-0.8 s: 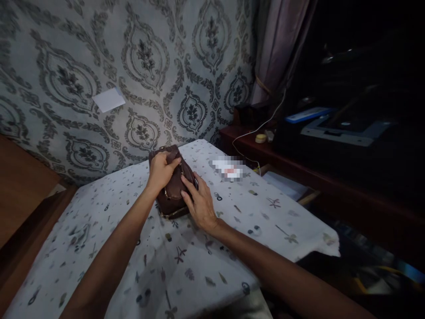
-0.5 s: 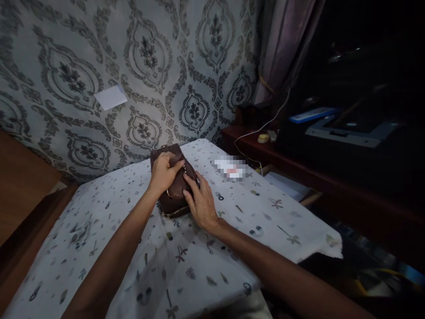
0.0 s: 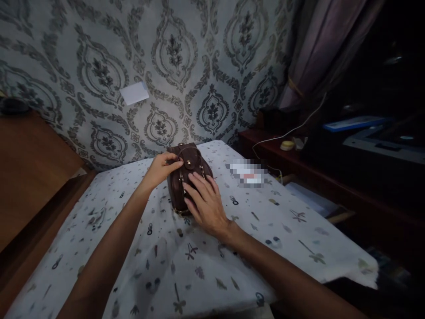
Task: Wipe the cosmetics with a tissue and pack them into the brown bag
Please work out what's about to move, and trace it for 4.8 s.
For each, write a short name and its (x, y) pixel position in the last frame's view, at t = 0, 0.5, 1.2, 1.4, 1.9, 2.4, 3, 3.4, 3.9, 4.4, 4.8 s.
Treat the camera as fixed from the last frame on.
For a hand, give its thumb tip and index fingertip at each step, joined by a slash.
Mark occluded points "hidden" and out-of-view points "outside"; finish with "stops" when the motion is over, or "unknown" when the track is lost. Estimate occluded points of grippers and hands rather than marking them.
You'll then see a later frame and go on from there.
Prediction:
left hand: (183, 162)/(183, 161) (178, 162)/(175, 167) (179, 167)/(175, 175) (180, 170)/(176, 177) (180, 175)/(177, 182) (181, 179)/(178, 185) (183, 185)/(181, 189) (183, 190)/(181, 194) (185, 201)/(185, 201) (188, 188)/(186, 184) (199, 175)/(201, 166)
right hand: (189, 196)/(182, 184) (184, 194)/(176, 186) (186, 195)/(176, 185) (186, 196)/(178, 187) (187, 195)/(179, 189) (187, 196)/(181, 190) (188, 194)/(189, 191) (189, 196)/(190, 191) (189, 196)/(192, 191) (205, 187)/(209, 177) (200, 186)/(211, 172)

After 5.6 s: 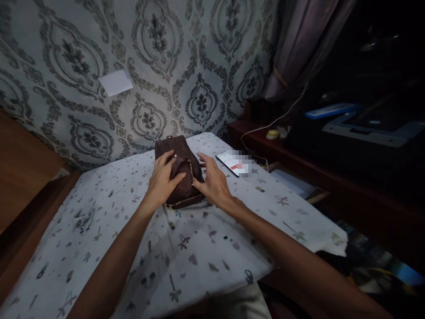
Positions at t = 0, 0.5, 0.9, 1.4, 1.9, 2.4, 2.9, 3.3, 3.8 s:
left hand: (185, 172)/(183, 159) (188, 178)/(184, 160) (188, 178)/(184, 159) (190, 159)/(191, 159) (193, 164)/(193, 165) (198, 181)/(198, 182) (177, 190)/(174, 176) (171, 193)/(176, 189) (171, 197)/(178, 194)
right hand: (191, 177)/(195, 155) (196, 177)/(197, 156) (194, 182)/(201, 164) (194, 181)/(202, 165) (194, 181)/(202, 164) (195, 181)/(199, 165) (198, 184)/(189, 179) (196, 188)/(187, 184) (195, 192)/(189, 193)

